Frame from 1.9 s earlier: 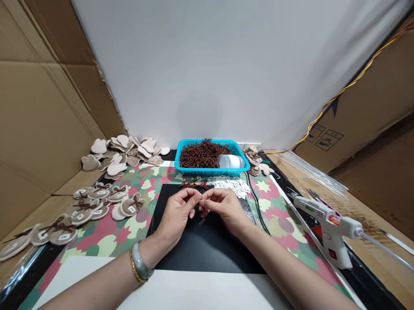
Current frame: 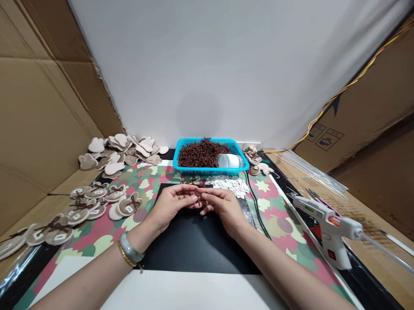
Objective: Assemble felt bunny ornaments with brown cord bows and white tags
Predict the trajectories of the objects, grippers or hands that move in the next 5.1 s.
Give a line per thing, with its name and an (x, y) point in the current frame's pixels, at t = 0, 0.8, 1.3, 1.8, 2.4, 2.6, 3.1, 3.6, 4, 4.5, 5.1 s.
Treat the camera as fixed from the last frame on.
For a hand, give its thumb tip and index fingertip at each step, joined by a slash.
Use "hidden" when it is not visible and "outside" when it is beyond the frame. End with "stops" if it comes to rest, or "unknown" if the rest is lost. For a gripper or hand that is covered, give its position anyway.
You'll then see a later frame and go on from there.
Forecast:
brown cord bow: (199, 198) (184, 217) stops
brown cord bow: hidden hidden hidden hidden (182, 197) (181, 197) (183, 203) (183, 203) (183, 202) (179, 197) (173, 209)
left hand: (200, 197)/(199, 189) (187, 188)/(187, 181) (186, 192)/(188, 191) (188, 194)/(194, 185) (181, 205)/(185, 197) (174, 198)/(182, 196) (182, 202)/(184, 201) (173, 189)/(177, 187) (179, 198)/(181, 196) (172, 195)/(172, 197) (177, 188)/(181, 183)
right hand: (201, 194)/(196, 190) (209, 196)/(204, 196) (203, 201)/(202, 203) (200, 197)/(200, 201) (204, 201)/(201, 203) (203, 202)/(200, 204) stops

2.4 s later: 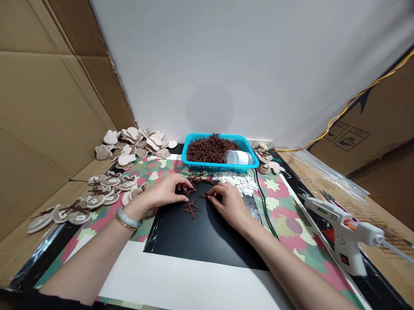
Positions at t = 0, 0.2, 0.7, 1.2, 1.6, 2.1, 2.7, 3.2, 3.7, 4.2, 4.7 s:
brown cord bow: (190, 190) (189, 190) (190, 196) (190, 196) (190, 195) (187, 190) (181, 200) stops
left hand: (188, 198)/(193, 190) (182, 190)/(190, 189) (189, 195)/(191, 194) (182, 182)/(185, 180) (186, 191)/(188, 189) (180, 187)/(180, 189) (185, 181)/(189, 177) (181, 182)/(185, 180) (181, 181)/(183, 181) (181, 184)/(185, 182) (185, 184)/(186, 187)

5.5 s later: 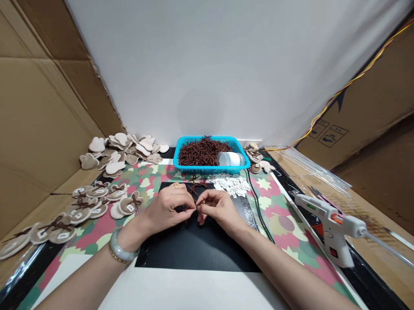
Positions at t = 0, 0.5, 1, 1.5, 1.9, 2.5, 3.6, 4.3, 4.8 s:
brown cord bow: hidden hidden (195, 188) (198, 190) (201, 190) (201, 196) (203, 193) stops
left hand: (194, 206)/(195, 211) (187, 204)/(187, 209) (190, 187)/(192, 189) (194, 189)/(196, 190) (196, 190)/(201, 189) (198, 198)/(202, 199) (205, 190)/(203, 194) (199, 183)/(205, 189) (203, 191)/(202, 186)
right hand: (197, 209)/(197, 206) (198, 203)/(198, 201) (206, 194)/(203, 195) (206, 194)/(203, 181) (205, 186)/(204, 192) (202, 194)/(206, 199) (201, 195)/(207, 194) (205, 190)/(205, 192) (204, 191)/(204, 190)

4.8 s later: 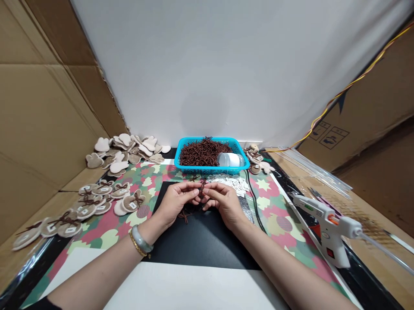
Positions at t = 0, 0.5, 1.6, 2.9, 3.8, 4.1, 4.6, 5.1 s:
brown cord bow: (201, 189) (199, 196) (196, 201) hidden hidden hidden hidden hidden
brown cord bow: hidden hidden (204, 184) (201, 189) (198, 196) (197, 200) hidden hidden
left hand: (202, 190)/(202, 185) (199, 192)/(197, 186) (196, 190)/(195, 192) (202, 194)/(202, 196) (199, 192)/(195, 195) (189, 198)/(184, 200) (191, 180)/(195, 180) (182, 193)/(185, 193)
right hand: (203, 190)/(203, 189) (200, 194)/(203, 193) (209, 187)/(209, 188) (203, 188)/(201, 193) (202, 189)/(202, 193) (211, 188)/(206, 189) (204, 197)/(199, 196) (207, 197)/(200, 195)

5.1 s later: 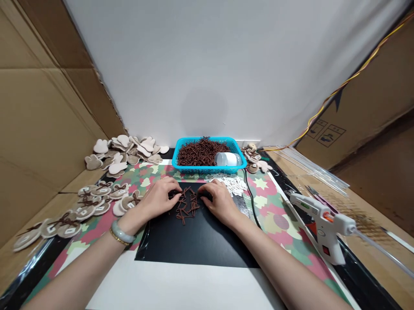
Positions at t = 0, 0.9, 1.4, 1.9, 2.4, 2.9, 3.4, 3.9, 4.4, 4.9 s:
brown cord bow: hidden (185, 186) (184, 188) (199, 188) (197, 193) (196, 194) (199, 194) (199, 196) (197, 194) (194, 193)
left hand: (180, 193)/(183, 193) (190, 180)/(188, 184) (188, 182)/(188, 186) (199, 189)/(199, 192) (198, 193)/(197, 196) (195, 192)/(195, 195) (200, 197)/(206, 188) (201, 201)/(204, 198) (199, 197)/(197, 196) (198, 195)/(198, 196)
right hand: (204, 197)/(198, 194) (206, 188)/(202, 186) (201, 191)/(200, 189) (200, 188)/(200, 192) (199, 187)/(199, 196) (197, 196)/(197, 190) (203, 197)/(192, 180) (201, 198)/(192, 179) (197, 190)/(198, 196) (195, 193)/(196, 193)

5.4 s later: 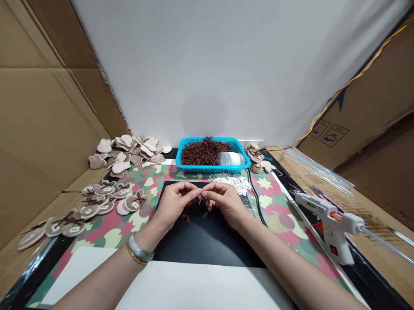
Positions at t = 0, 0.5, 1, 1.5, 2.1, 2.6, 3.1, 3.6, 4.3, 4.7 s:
brown cord bow: (201, 194) (202, 194) (198, 189) (200, 188) (196, 193) (202, 193) (199, 194) (197, 203) stops
left hand: (203, 190)/(200, 192) (205, 190)/(202, 196) (200, 187)/(198, 191) (198, 186)/(199, 186) (201, 195)/(199, 196) (202, 191)/(203, 198) (203, 197)/(200, 201) (192, 187)/(192, 185) (202, 196)/(203, 182) (150, 192)/(149, 183)
right hand: (201, 193)/(202, 192) (203, 196)/(205, 194) (212, 192)/(204, 184) (203, 189)/(205, 195) (201, 190)/(203, 196) (203, 188)/(203, 195) (200, 191)/(205, 199) (209, 180)/(208, 182) (261, 264)/(261, 275) (289, 286)/(285, 290)

